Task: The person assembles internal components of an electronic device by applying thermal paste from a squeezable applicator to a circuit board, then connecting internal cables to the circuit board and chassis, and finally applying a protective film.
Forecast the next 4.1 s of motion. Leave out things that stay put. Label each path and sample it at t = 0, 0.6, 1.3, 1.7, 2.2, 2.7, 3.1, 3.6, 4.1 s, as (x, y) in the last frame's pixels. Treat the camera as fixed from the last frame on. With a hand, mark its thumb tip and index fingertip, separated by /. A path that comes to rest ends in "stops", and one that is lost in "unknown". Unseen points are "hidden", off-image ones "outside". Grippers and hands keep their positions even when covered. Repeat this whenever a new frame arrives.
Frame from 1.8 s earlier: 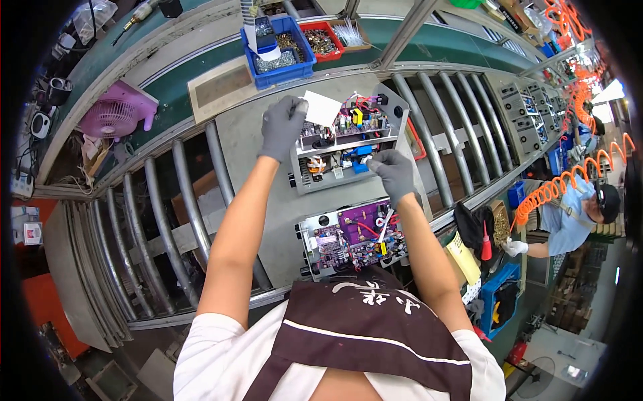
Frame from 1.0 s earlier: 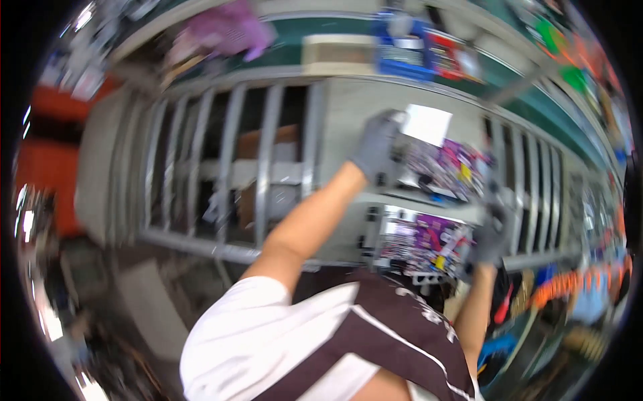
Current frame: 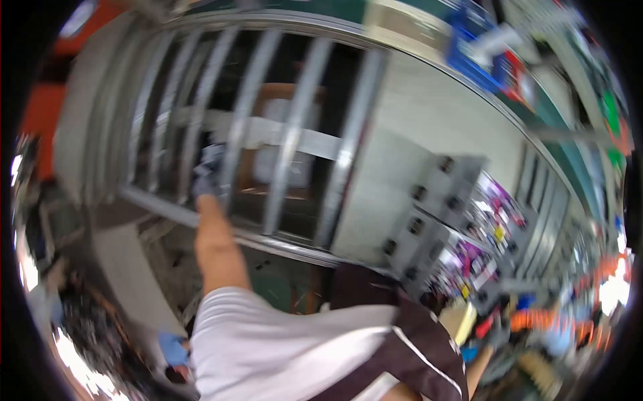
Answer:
red squeeze applicator bottle: (485, 327) (485, 327) (485, 310) (493, 338) (550, 287) (506, 189) (485, 186) (479, 194) (502, 195)
open metal chassis with purple circuit board: (480, 206) (480, 206) (453, 176) (484, 191) (480, 182) (460, 180) (452, 180) (456, 180) (458, 180)
left hand: (200, 175)/(202, 179) (321, 151)/(312, 143) (462, 148)/(453, 135) (488, 166)/(479, 154) (470, 206)/(474, 183) (391, 213)/(393, 172) (394, 198)/(400, 165) (397, 197)/(402, 166) (402, 196)/(403, 166)
right hand: (496, 316)/(498, 318) (492, 299)/(492, 289) (475, 317)/(484, 318) (487, 337)/(488, 335) (547, 299)/(550, 278) (507, 190)/(510, 186) (473, 186)/(491, 180) (462, 196)/(483, 185) (491, 191)/(508, 192)

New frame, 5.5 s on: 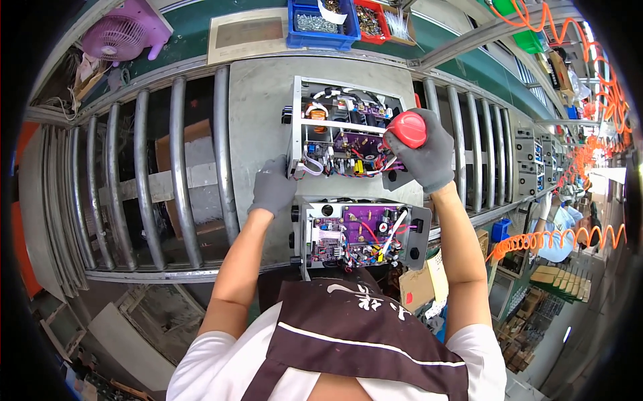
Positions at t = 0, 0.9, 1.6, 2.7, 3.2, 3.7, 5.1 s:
red squeeze applicator bottle: (407, 130) (425, 149) (390, 162) (385, 163) (384, 164) (386, 166) (359, 173)
left hand: (292, 173)/(286, 163) (291, 171)/(286, 161) (283, 172)/(276, 168) (286, 171)/(278, 170) (279, 171)/(272, 170) (280, 170)/(276, 167) (284, 176)/(279, 179)
right hand: (390, 135)/(408, 114) (431, 149)/(439, 140) (394, 159)/(402, 154) (388, 160)/(395, 157) (380, 164)/(392, 160) (383, 167)/(394, 162) (347, 180)/(373, 163)

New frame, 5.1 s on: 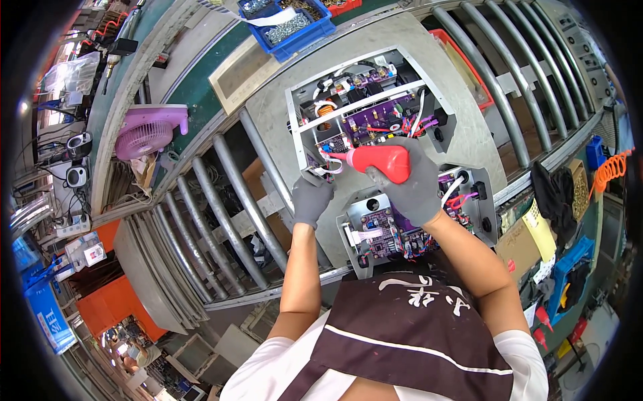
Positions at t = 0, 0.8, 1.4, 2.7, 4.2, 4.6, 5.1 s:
red squeeze applicator bottle: (378, 160) (378, 157) (380, 175) (401, 144) (516, 175) (519, 177) (511, 151)
open metal chassis with purple circuit board: (367, 108) (365, 107) (369, 114) (369, 110) (375, 137) stops
left hand: (331, 182)/(328, 186) (329, 178)/(327, 182) (330, 182)/(326, 180) (331, 181)/(326, 177) (361, 98)/(390, 88) (373, 100)/(395, 92) (303, 135)/(291, 106)
right hand: (369, 172)/(389, 142) (372, 165)/(390, 140) (377, 183)/(396, 151) (394, 149)/(411, 127) (539, 178)/(516, 162) (542, 181)/(521, 165) (536, 152)/(510, 139)

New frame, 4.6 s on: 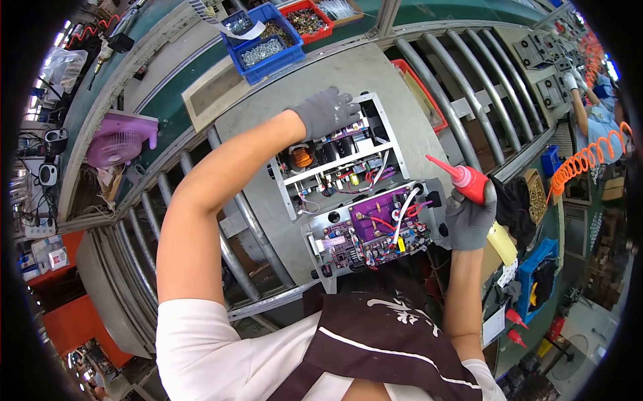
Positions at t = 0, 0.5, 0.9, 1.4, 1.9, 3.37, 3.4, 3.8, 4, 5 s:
red squeeze applicator bottle: (469, 182) (461, 161) (456, 144) (450, 126) (374, 132) (353, 102) (351, 113) (308, 158) (301, 149) (306, 126)
open metal chassis with purple circuit board: (337, 155) (337, 155) (335, 152) (329, 130) (319, 119) (312, 119) (314, 118) (308, 111) (307, 114) (318, 112)
left hand: (334, 122)/(354, 114) (268, 153)/(260, 124) (307, 207)/(291, 193) (291, 190)/(281, 173) (273, 168)/(274, 167) (282, 152)/(283, 154) (283, 150)/(284, 152) (285, 145)/(287, 147) (285, 146)/(287, 147) (300, 141)/(292, 142)
right hand: (491, 182)/(471, 171) (485, 159)/(459, 151) (480, 139)/(449, 134) (480, 124)/(451, 115) (368, 132)/(388, 117) (342, 103)/(356, 71) (339, 114)/(355, 76) (308, 161)/(290, 141) (299, 156)/(286, 132) (302, 134)/(297, 108)

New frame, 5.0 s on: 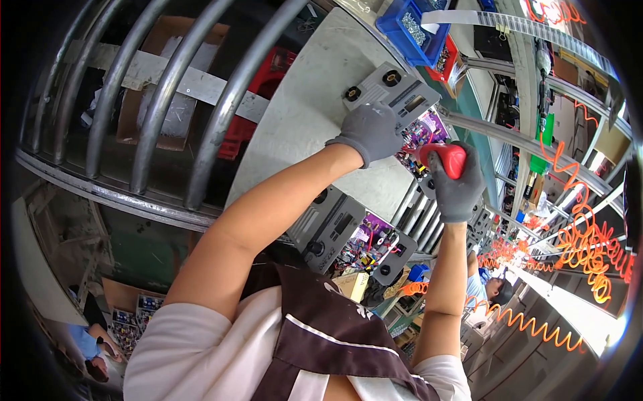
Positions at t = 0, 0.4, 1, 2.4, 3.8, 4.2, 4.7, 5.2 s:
red squeeze applicator bottle: (442, 157) (447, 153) (479, 176) (434, 203) (441, 203) (446, 208) stops
open metal chassis with purple circuit board: (407, 125) (407, 125) (418, 131) (413, 144) (417, 153) stops
left hand: (395, 132)/(382, 119) (396, 130)/(382, 118) (396, 126)/(387, 119) (336, 144)/(330, 131) (339, 132)/(340, 120) (338, 134)/(336, 125) stops
right hand: (433, 154)/(454, 145) (441, 150)/(460, 140) (477, 174)/(489, 168) (429, 204)/(447, 197) (437, 200)/(453, 201) (444, 205)/(458, 207) stops

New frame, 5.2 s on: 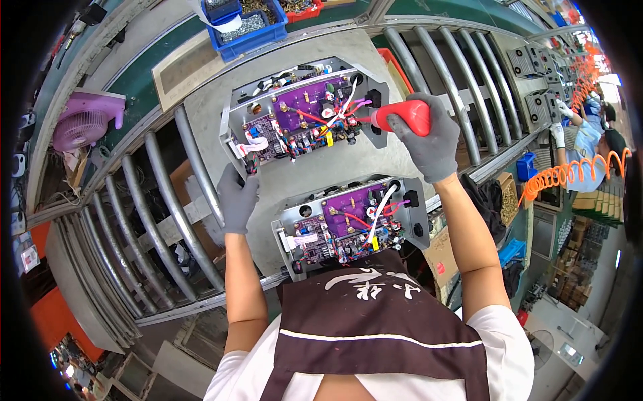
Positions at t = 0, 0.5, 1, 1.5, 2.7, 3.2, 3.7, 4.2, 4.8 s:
red squeeze applicator bottle: (402, 116) (402, 106) (274, 114) (275, 114) (436, 174) (442, 187) (436, 188) (425, 193) (437, 195)
open metal chassis with purple circuit board: (301, 114) (276, 80) (260, 65) (265, 68) (291, 146) stops
open metal chassis with purple circuit board: (350, 226) (350, 226) (350, 226) (350, 226) (362, 262) (358, 264) (359, 257) (358, 263) (358, 263)
left hand: (251, 175)/(249, 171) (225, 108)/(230, 118) (206, 57)/(207, 64) (211, 57)/(210, 65) (319, 303)/(301, 278) (304, 251)/(283, 221) (307, 247)/(309, 220) (322, 227)/(352, 196) (351, 215)/(373, 210)
right hand: (391, 118)/(412, 98) (419, 103)/(409, 91) (268, 125)/(276, 98) (265, 123)/(275, 99) (463, 167)/(436, 162) (463, 179)/(438, 178) (457, 176)/(431, 176) (446, 177)/(418, 181) (458, 180)/(429, 178)

